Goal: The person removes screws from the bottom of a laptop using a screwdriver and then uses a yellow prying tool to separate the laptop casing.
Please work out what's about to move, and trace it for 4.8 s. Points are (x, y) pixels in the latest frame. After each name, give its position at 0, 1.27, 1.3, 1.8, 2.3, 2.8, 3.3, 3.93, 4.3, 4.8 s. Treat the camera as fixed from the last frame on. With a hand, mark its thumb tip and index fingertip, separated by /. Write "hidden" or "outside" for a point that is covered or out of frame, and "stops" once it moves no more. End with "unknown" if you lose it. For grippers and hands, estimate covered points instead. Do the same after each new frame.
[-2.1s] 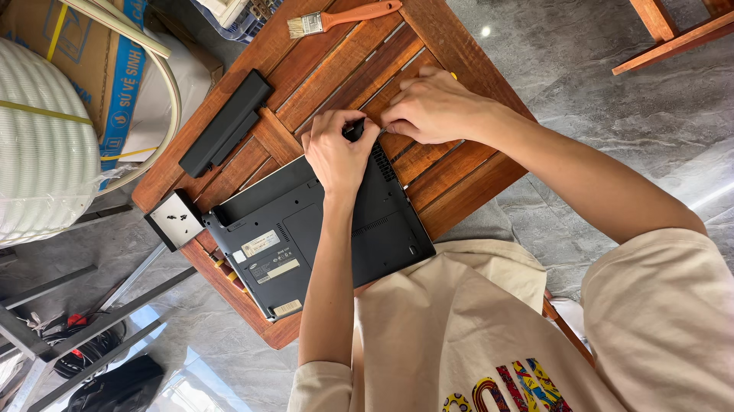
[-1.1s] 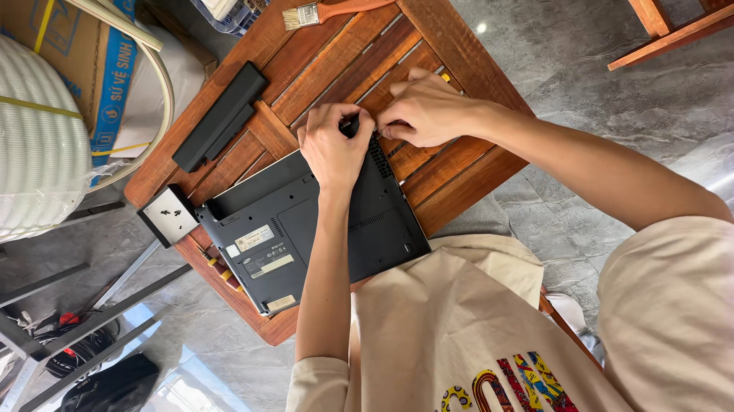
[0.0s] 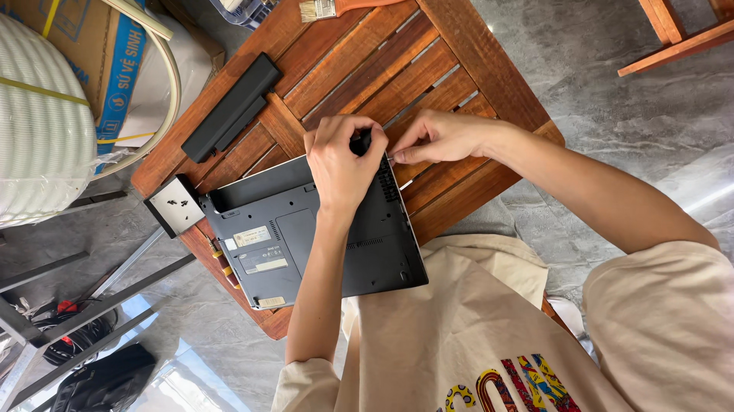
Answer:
black laptop: (314, 223) (309, 220) (309, 221) (311, 223) (304, 217) (307, 221) (295, 223) (302, 217) (310, 214) (310, 211)
yellow-handled screwdriver: (396, 154) (390, 161) (390, 161) (409, 156) (398, 179) (424, 173) (417, 190) (417, 186) (417, 158) (422, 122)
left hand: (373, 127)/(375, 130) (393, 178)/(350, 140) (394, 178)/(351, 140) (391, 186)/(356, 144) (380, 190)/(354, 147) (381, 184)/(360, 148) (221, 260)/(201, 266) (228, 255)/(214, 258) (240, 261)/(232, 261) (299, 254)/(253, 259)
right hand: (393, 158)/(382, 165) (393, 159)/(395, 175) (394, 160)/(397, 176) (420, 164)/(410, 161) (404, 178)/(402, 183) (401, 185)/(396, 171) (388, 198)/(386, 172) (383, 186)/(388, 164) (379, 167)/(389, 145) (415, 123)/(398, 127)

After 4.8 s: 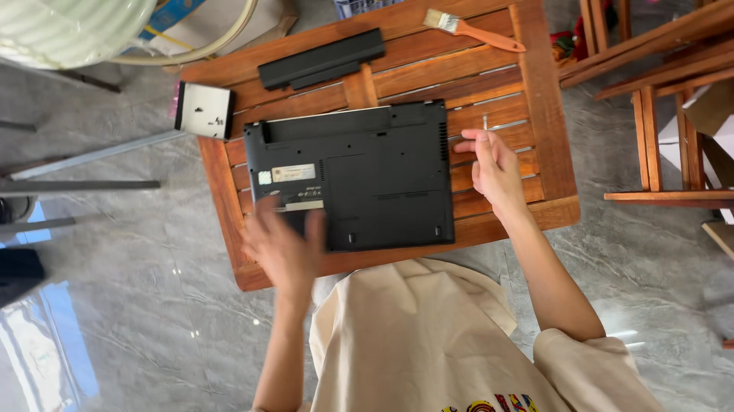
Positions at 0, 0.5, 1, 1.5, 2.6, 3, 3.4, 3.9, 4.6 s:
black laptop: (350, 177) (360, 164) (350, 172) (351, 173) (356, 168) (357, 166) (357, 163) (352, 169) (358, 173)
yellow-handled screwdriver: (486, 135) (514, 164) (475, 224) (465, 239) (451, 240) (460, 234) (465, 233) (472, 138) (462, 107)
left hand: (322, 214)/(277, 202) (467, 168)/(444, 79) (437, 140)/(415, 80) (432, 144)/(396, 101) (451, 145)/(405, 79) (413, 251)/(429, 174) (399, 227)/(434, 206) (400, 243)/(412, 231) (403, 253)/(410, 237)
right hand: (482, 133)/(461, 133) (504, 170)/(490, 170) (441, 227)/(457, 204) (430, 241)/(450, 208) (414, 254)/(453, 245) (421, 252)/(437, 202) (427, 265)/(440, 201) (478, 138)/(465, 132) (466, 100)/(471, 105)

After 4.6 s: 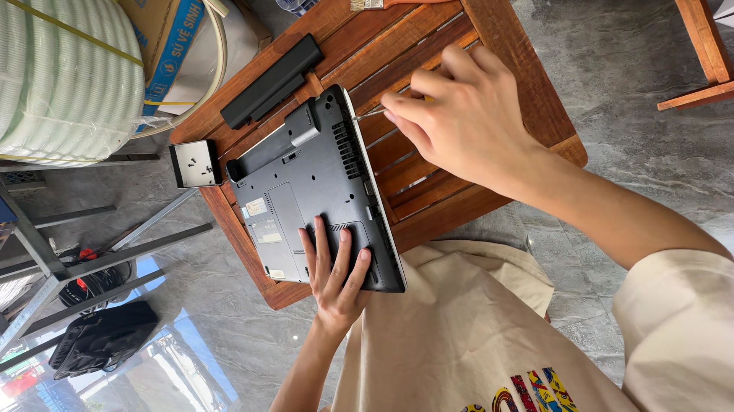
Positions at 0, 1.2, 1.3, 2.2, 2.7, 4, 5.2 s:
black laptop: (310, 197) (316, 201) (315, 201) (324, 199) (326, 196) (329, 191) (329, 190)
yellow-handled screwdriver: (384, 111) (390, 114) (393, 126) (406, 158) (406, 158) (417, 194) (414, 187)
left hand: (370, 266)/(367, 252) (376, 262)/(379, 254) (375, 262)/(382, 253) (377, 263)/(402, 252) (376, 260)/(406, 250) (375, 255)/(405, 245) (375, 252)/(409, 242)
right hand: (386, 104)/(392, 107) (393, 108)/(411, 112) (430, 106)/(415, 117) (422, 155)/(458, 172) (409, 157)/(394, 164) (426, 191)/(428, 195) (420, 184)/(429, 195)

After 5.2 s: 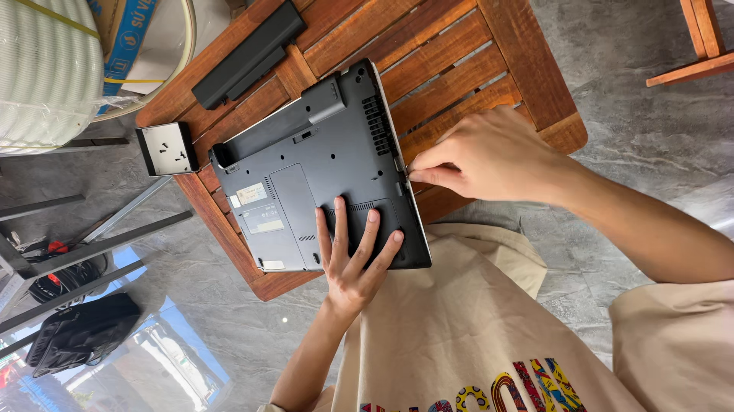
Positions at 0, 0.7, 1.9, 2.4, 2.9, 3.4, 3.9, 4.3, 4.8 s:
black laptop: (319, 179) (316, 170) (320, 170) (325, 169) (325, 164) (323, 156) (320, 158) (317, 157) (314, 156)
yellow-handled screwdriver: (412, 174) (425, 193) (422, 191) (426, 188) (429, 180) (435, 153) (439, 151) (440, 156) hidden
left hand: (370, 244)/(406, 232) (367, 236)/(404, 226) (368, 235)/(407, 222) (378, 229)/(416, 219) (381, 217)/(419, 205) (399, 199)/(424, 180) (413, 209)/(425, 154) (419, 202)/(428, 153) (420, 201)/(428, 167)
right hand: (418, 170)/(427, 182) (435, 186)/(454, 199) (430, 190)/(455, 200) (430, 180)/(441, 192) (429, 178)/(426, 179) (434, 155)/(458, 165) (439, 156)/(468, 161) (433, 152)/(440, 169) (435, 174)/(455, 178)

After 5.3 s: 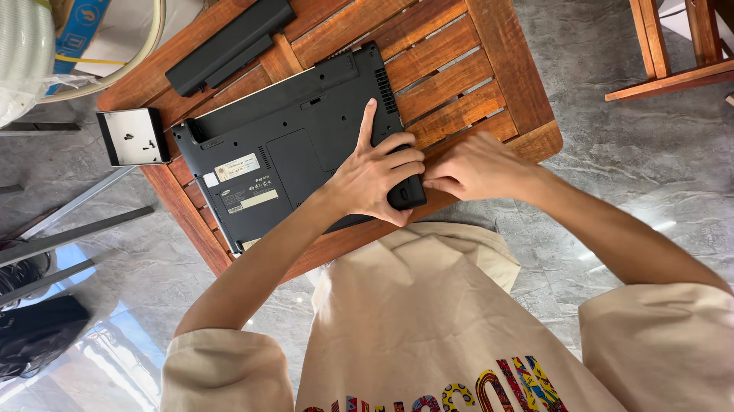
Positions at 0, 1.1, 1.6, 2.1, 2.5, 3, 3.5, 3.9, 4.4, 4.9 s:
black laptop: (298, 150) (292, 159) (301, 152) (302, 134) (304, 133) (307, 132) (313, 134) (311, 136) (312, 140) (317, 138)
yellow-handled screwdriver: hidden (478, 174) (459, 142) (439, 109) (441, 114) (455, 120) (449, 139) (443, 145) (442, 145) (473, 162)
left hand: (412, 207)/(418, 174) (397, 232)/(418, 175) (413, 189)/(423, 157) (423, 145)/(425, 110) (424, 143)/(426, 112) (427, 139)/(427, 121) (427, 117)/(428, 118) (427, 110)/(428, 119) (419, 126)/(370, 52) (390, 174)/(397, 106)
right hand: (423, 183)/(432, 183) (423, 199)/(432, 198) (439, 174)/(451, 175) (437, 110)/(460, 120) (436, 115)/(453, 130) (459, 123)/(467, 136) (452, 143)/(465, 165) (443, 150)/(453, 168) (443, 151)/(453, 168) (448, 145)/(459, 119)

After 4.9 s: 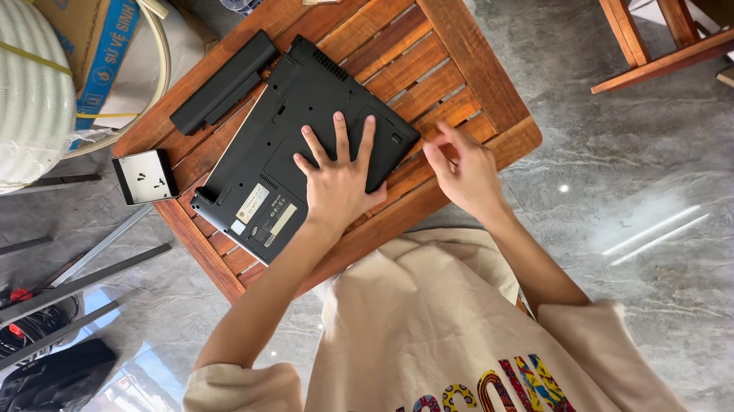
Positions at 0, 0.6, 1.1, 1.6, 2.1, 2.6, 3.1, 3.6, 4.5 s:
yellow-handled screwdriver: (452, 164) (435, 159) (434, 172) (434, 148) (428, 148) (425, 149) (423, 152) (422, 154) (418, 156)
left hand: (379, 185)/(373, 120) (371, 190)/(399, 106) (387, 188)/(398, 122) (377, 175)/(388, 112) (381, 178)/(392, 114) (381, 180)/(393, 116) (381, 180)/(392, 117) (382, 177)/(393, 117) (390, 176)/(394, 127)
right hand: (425, 150)/(433, 125) (393, 159)/(409, 129) (398, 156)/(409, 131) (430, 143)/(413, 135) (426, 151)/(415, 138) (424, 154)/(412, 140) (422, 159)/(411, 143) (421, 161)/(409, 146) (413, 158)/(403, 166)

